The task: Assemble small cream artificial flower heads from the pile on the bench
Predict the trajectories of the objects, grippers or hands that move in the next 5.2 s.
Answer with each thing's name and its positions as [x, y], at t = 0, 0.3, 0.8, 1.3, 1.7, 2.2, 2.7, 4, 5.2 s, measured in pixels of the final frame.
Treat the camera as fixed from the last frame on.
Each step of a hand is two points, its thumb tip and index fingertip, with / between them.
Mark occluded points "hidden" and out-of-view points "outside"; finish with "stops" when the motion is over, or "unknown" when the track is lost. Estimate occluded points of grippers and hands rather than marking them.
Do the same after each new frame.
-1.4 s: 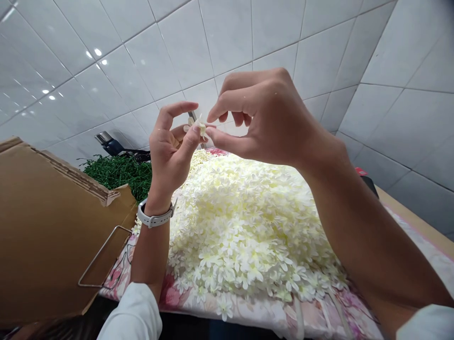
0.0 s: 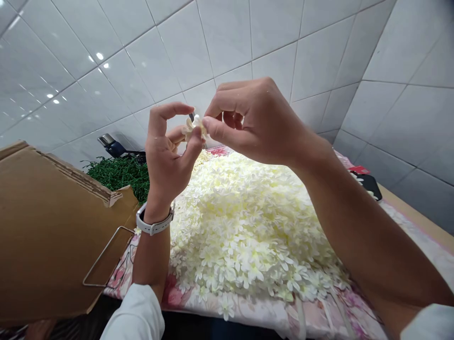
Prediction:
small cream artificial flower head: hidden hidden hidden hidden [193, 127] [199, 134] [204, 133] [205, 131] [199, 117]
left hand: [206, 130]/[193, 116] [188, 125]/[201, 121] [203, 126]/[195, 129] [199, 130]/[199, 129] [203, 141]/[202, 107] [209, 145]/[205, 106] [211, 146]/[212, 116] [214, 142]/[218, 114] [199, 132]/[204, 99]
right hand: [204, 126]/[215, 138] [208, 121]/[219, 131] [198, 131]/[232, 126] [221, 136]/[221, 136] [202, 130]/[214, 134] [200, 128]/[213, 137] [217, 127]/[223, 138] [201, 122]/[220, 130] [192, 91]/[216, 113]

